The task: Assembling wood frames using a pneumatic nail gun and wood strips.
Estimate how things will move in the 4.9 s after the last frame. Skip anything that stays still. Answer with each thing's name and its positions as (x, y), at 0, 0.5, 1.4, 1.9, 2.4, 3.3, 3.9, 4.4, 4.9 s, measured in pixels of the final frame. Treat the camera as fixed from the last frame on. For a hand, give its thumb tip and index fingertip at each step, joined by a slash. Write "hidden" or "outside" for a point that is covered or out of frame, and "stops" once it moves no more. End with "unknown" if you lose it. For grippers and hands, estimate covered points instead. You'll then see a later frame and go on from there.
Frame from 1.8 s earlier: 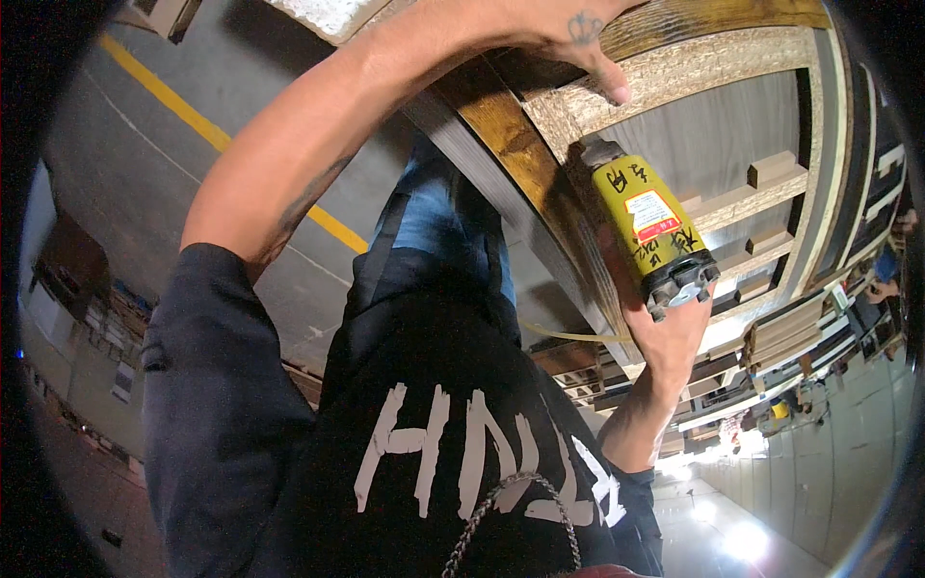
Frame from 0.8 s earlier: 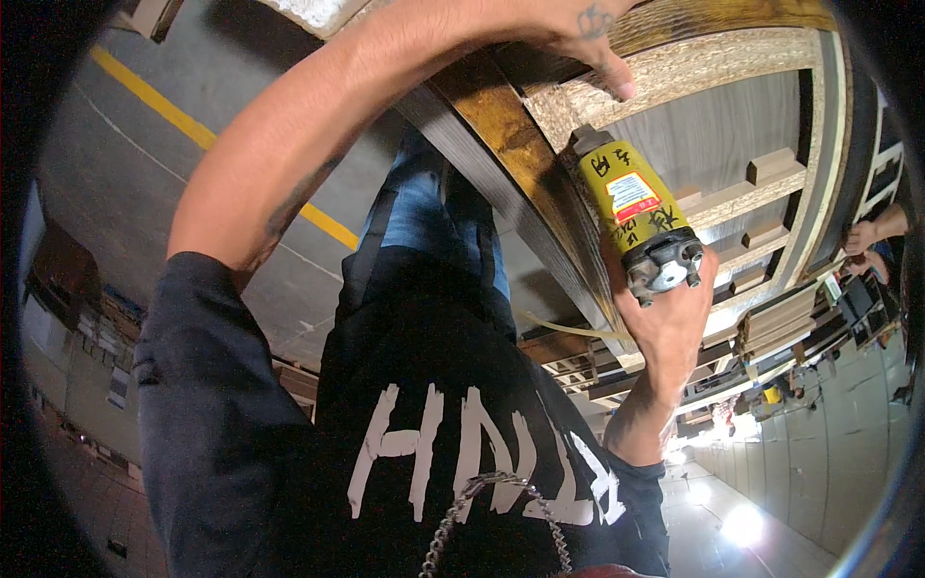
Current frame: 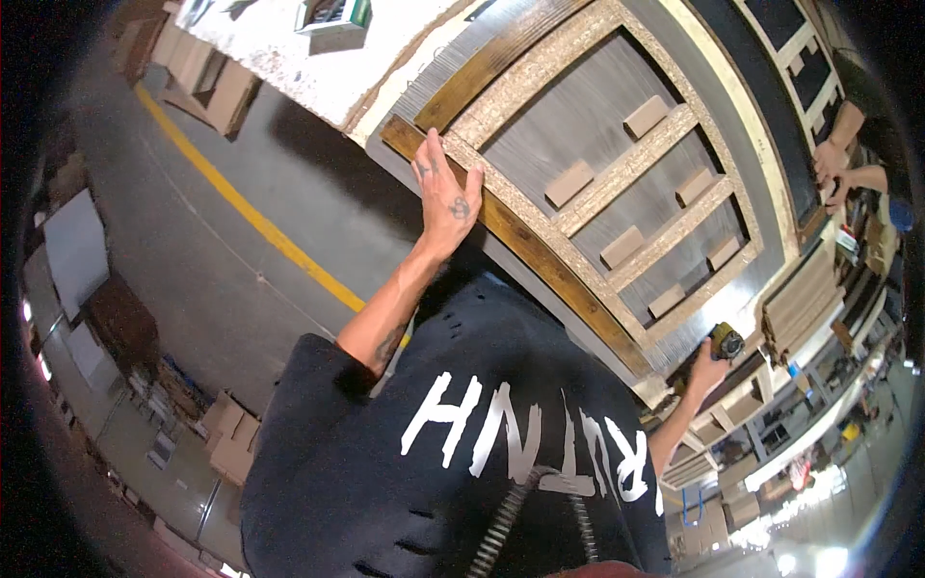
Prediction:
yellow pneumatic nail gun: (724, 342) (712, 308) (705, 326) stops
particleboard frame with two crossbars: (643, 202) (643, 202) (607, 192) (610, 196) (612, 197) (617, 195) stops
left hand: (480, 169)/(433, 133) (476, 158)/(455, 137) (486, 161)/(471, 141) stops
right hand: (703, 335)/(714, 344) (696, 296)/(719, 296) (538, 115)/(493, 103) (540, 114)/(494, 103) (534, 114)/(491, 101) (532, 115)/(496, 105) (536, 119)/(498, 106) stops

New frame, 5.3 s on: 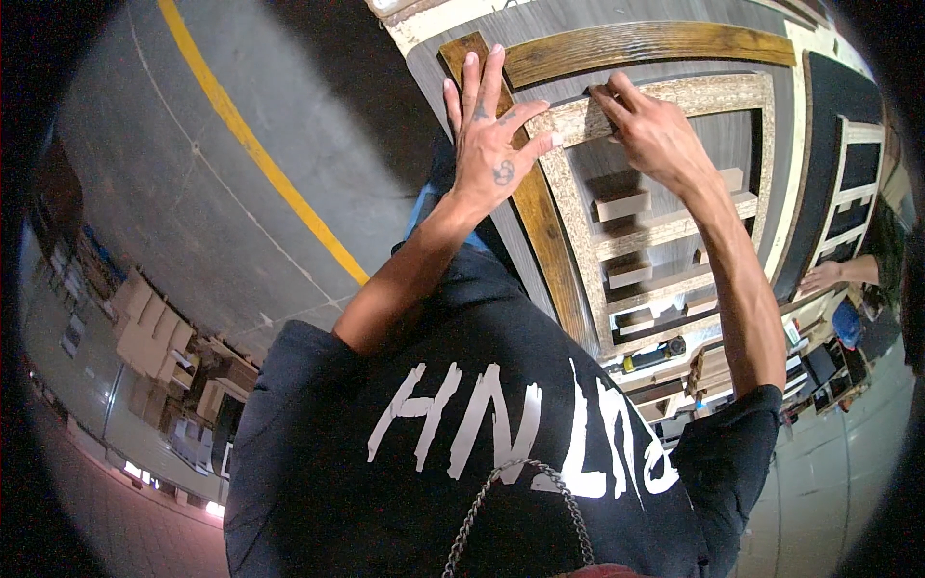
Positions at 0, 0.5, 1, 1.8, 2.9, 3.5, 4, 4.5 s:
particleboard frame with two crossbars: (669, 246) (691, 244) stops
left hand: (559, 146)/(548, 112) (557, 141)/(535, 99) (696, 456)/(736, 408) outside/(691, 565) outside outside outside outside
right hand: (621, 129)/(589, 93) (642, 165)/(632, 96) (736, 451)/(824, 358) (686, 567)/(796, 498) outside/(791, 516) outside/(782, 521) outside/(795, 514) outside

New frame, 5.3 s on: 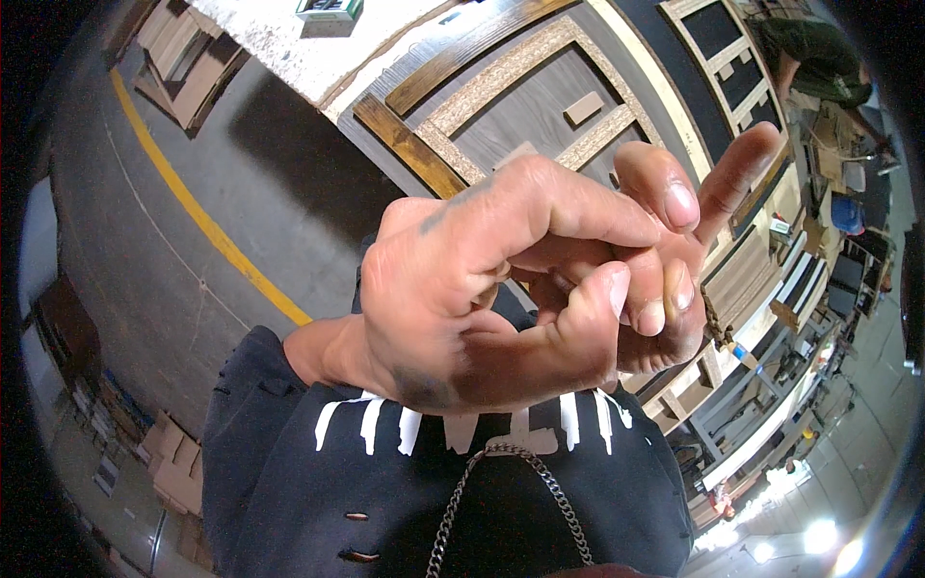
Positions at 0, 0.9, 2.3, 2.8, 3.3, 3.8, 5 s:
particleboard frame with two crossbars: (578, 150) (578, 150) (558, 154) (528, 139) (511, 129) stops
left hand: (607, 270)/(636, 214) (608, 283)/(643, 209) (549, 81)/(564, 43) unknown
right hand: (680, 299)/(751, 132) (656, 234)/(608, 76) (444, 184)/(469, 155) (454, 177)/(467, 151) (435, 157)/(434, 124) (429, 153)/(428, 137) (426, 152)/(426, 137)

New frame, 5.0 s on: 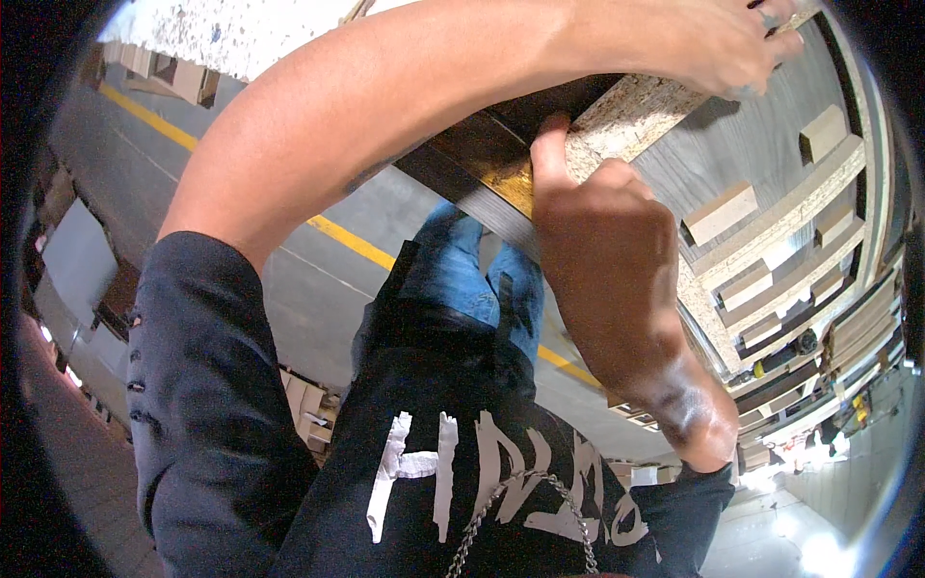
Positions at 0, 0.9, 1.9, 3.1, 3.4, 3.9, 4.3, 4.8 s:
yellow pneumatic nail gun: (783, 355) (783, 355) (783, 355) (783, 355) (783, 355) (832, 415) (669, 310) (663, 275)
particleboard frame with two crossbars: (781, 238) (798, 260) (805, 265) (800, 241) (805, 264) (795, 240) (802, 235) (795, 225)
left hand: (763, 62)/(801, 29) (764, 79)/(786, 43) (769, 79)/(804, 45) (704, 19)/(778, 3) (746, 49)/(790, 24) (766, 74)/(796, 29) (772, 68)/(805, 34) (781, 65)/(810, 37)
right hand: (573, 187)/(570, 146) (554, 183)/(556, 166) (566, 167)/(578, 157) (800, 313)/(816, 304) (783, 356)/(813, 365) (820, 394)/(822, 394) (656, 334)/(689, 269) (648, 332)/(685, 254)

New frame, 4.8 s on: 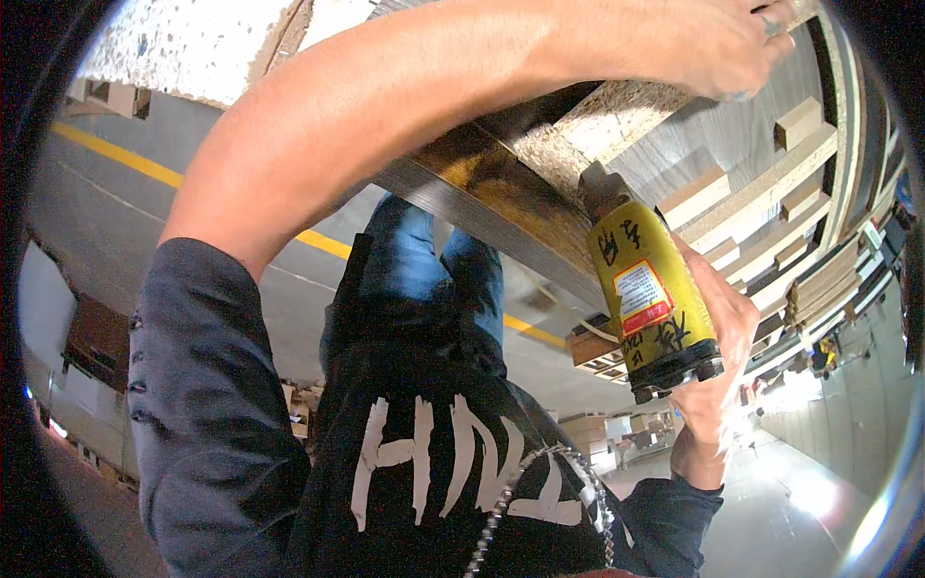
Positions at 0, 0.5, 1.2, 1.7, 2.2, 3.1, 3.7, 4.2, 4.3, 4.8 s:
yellow pneumatic nail gun: (647, 286) (642, 285) (638, 275) (639, 271) (689, 395) (760, 309) stops
particleboard frame with two crossbars: (763, 205) (765, 208) (770, 204) (779, 206) (775, 234) (708, 147) (787, 234) (852, 310) (819, 274) (753, 192)
left hand: (759, 54)/(791, 27) (760, 53)/(798, 27) (752, 53)/(796, 29) (743, 53)/(795, 34) (723, 58)/(772, 40) (570, 56)/outside unknown
right hand: (628, 326)/(656, 241) (634, 318)/(659, 248) (630, 315)/(660, 240) (640, 295)/(650, 243) (655, 386)/(675, 371) (738, 290)/(751, 295) (762, 280)/(776, 299) (791, 375)/(802, 347) (781, 361)/(793, 325) (741, 280)/(747, 268)

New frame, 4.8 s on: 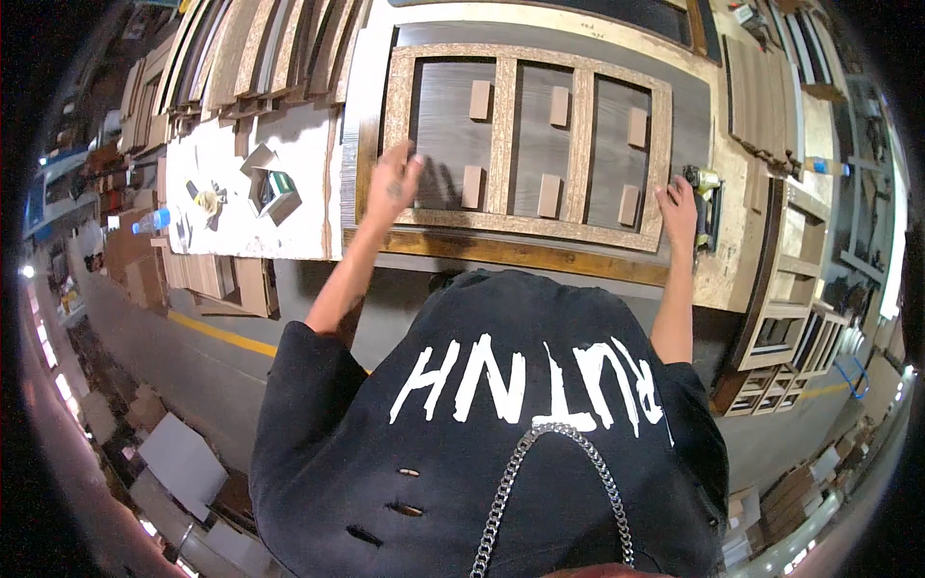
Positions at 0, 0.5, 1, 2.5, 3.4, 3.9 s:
particleboard frame with two crossbars: (542, 142) (536, 150) (539, 153) (538, 148) (539, 154) (502, 158)
left hand: (422, 160)/(409, 146) (434, 227)/(426, 205) (438, 173)/(434, 161) (414, 125)/(378, 116) (407, 117)/(365, 112) (393, 114)/(352, 108)
right hand: (659, 187)/(674, 177) (642, 212)/(661, 207) (645, 193)/(664, 197) (641, 190)/(673, 199) (660, 200)/(680, 196) (686, 196)/(723, 179)

